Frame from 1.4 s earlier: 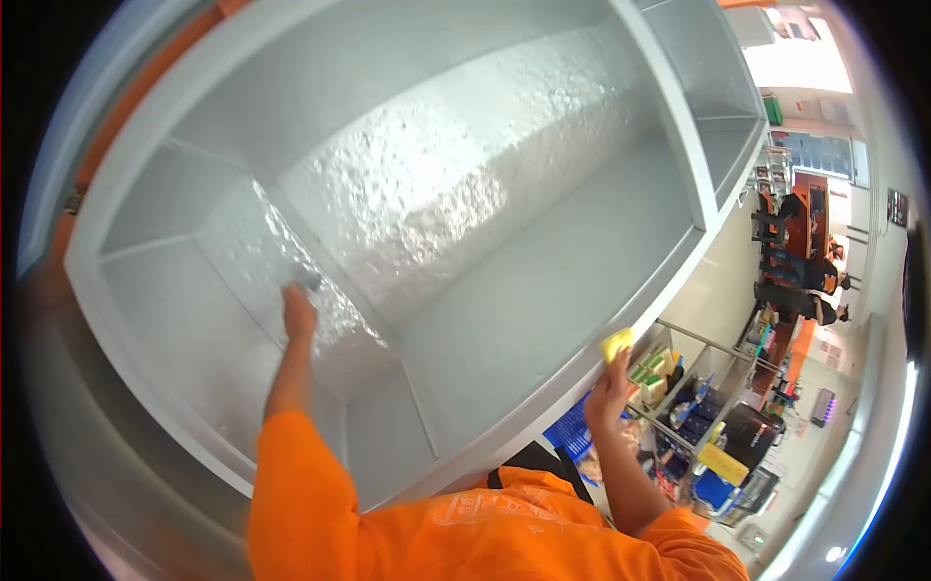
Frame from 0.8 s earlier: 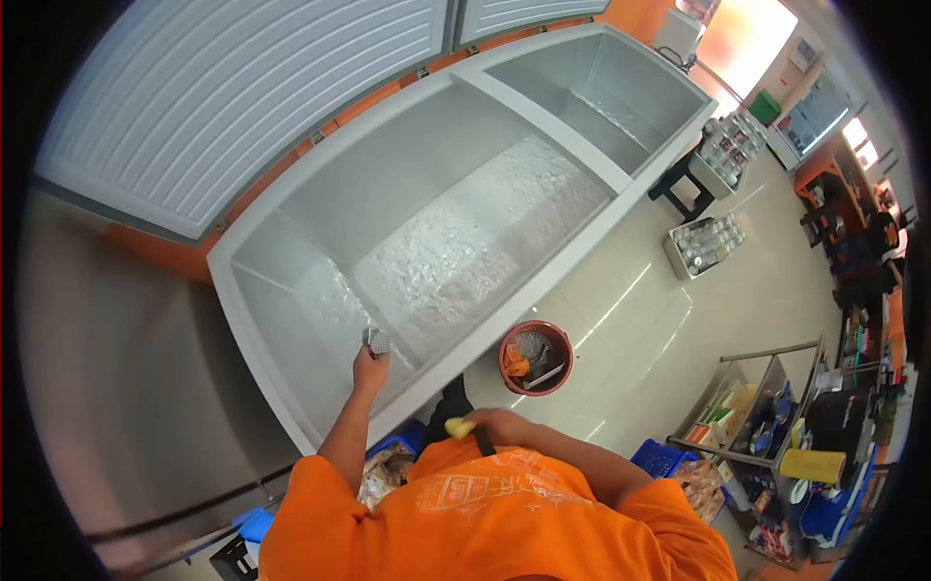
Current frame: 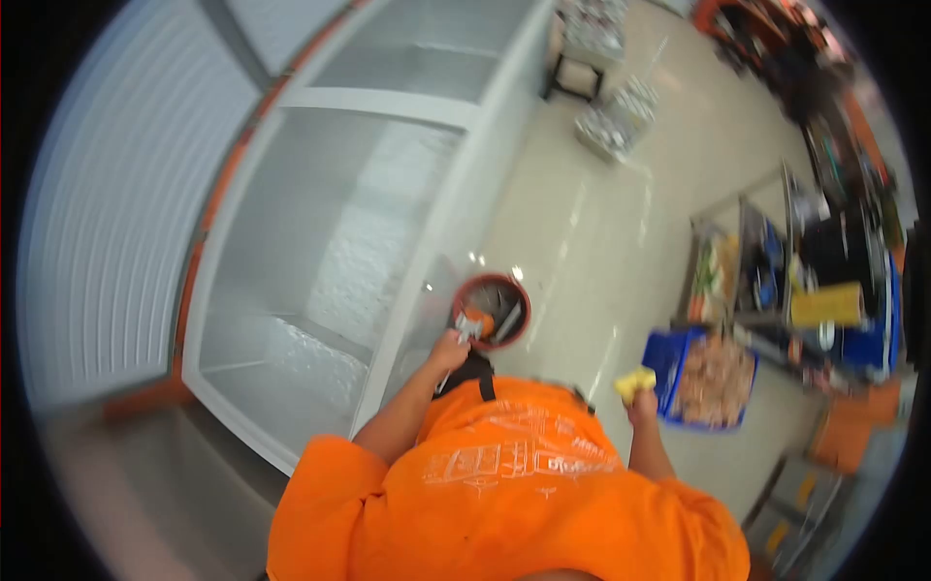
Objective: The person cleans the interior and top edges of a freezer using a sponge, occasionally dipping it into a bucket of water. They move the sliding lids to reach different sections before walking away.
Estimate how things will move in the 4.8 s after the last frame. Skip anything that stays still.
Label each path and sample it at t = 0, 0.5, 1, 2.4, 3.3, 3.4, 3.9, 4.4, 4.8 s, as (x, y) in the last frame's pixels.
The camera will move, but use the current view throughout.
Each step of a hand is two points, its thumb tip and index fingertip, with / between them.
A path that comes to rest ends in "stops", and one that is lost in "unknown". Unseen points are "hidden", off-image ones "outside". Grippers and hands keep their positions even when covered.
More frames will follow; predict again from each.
yellow sponge: (634, 383) (640, 405) (668, 303) (199, 23) (285, 145) (289, 146) (262, 212) (292, 148) (386, 181)
left hand: (465, 341)/(464, 340) (473, 330)/(472, 324) (491, 379)/(484, 381) (422, 337)/(425, 333) (431, 339)/(432, 330) (424, 333)/(424, 325) (429, 335)/(428, 325) stops
right hand: (639, 377)/(636, 375) (644, 380)/(644, 375) (680, 284)/(676, 273) (190, 26)/(196, 12) (277, 119)/(267, 116) (283, 110)/(273, 111) (251, 164)/(246, 156) (278, 115)/(267, 120) (329, 112)/(319, 120)

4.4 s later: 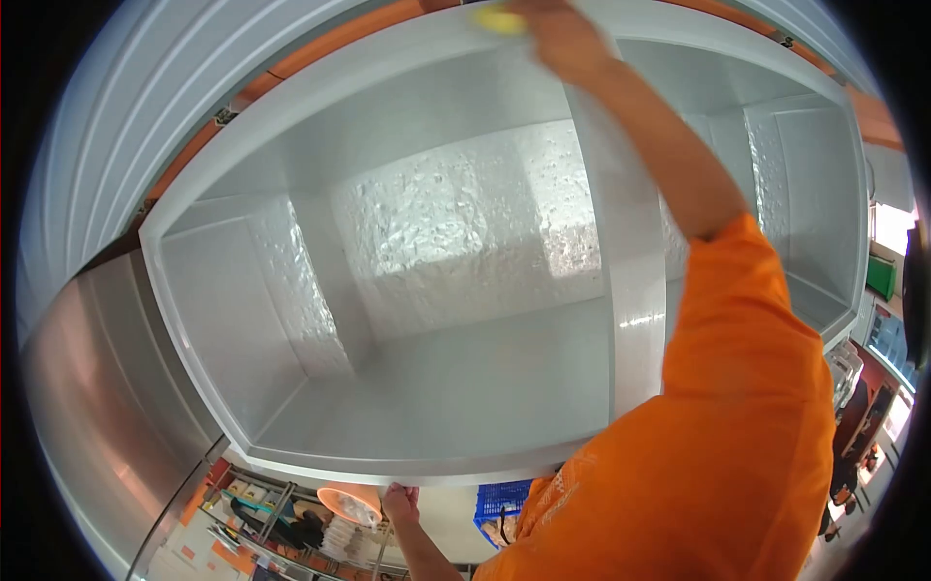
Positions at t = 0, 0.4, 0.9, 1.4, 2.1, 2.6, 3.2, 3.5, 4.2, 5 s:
yellow sponge: (500, 20) (539, 201) (431, 73) (507, 358) (482, 396) (482, 396) hidden hidden hidden hidden
left hand: (398, 478)/(400, 480) (397, 477)/(400, 479) (402, 473)/(409, 475) (398, 468)/(397, 456) (485, 495)/(485, 496) (569, 473)/(564, 473) (691, 460)/(691, 461) (741, 456)/(744, 453) (761, 546)/(761, 544) (812, 542)/(811, 539)
right hand: (524, 39)/(494, 19) (590, 212)/(562, 189) (431, 95)/(407, 88) (479, 529)/(471, 515) (621, 522)/(617, 513) (652, 519)/(641, 514) (669, 527)/(662, 524) (697, 519)/(682, 522) (716, 504)/(713, 503) (733, 509)/(730, 507)

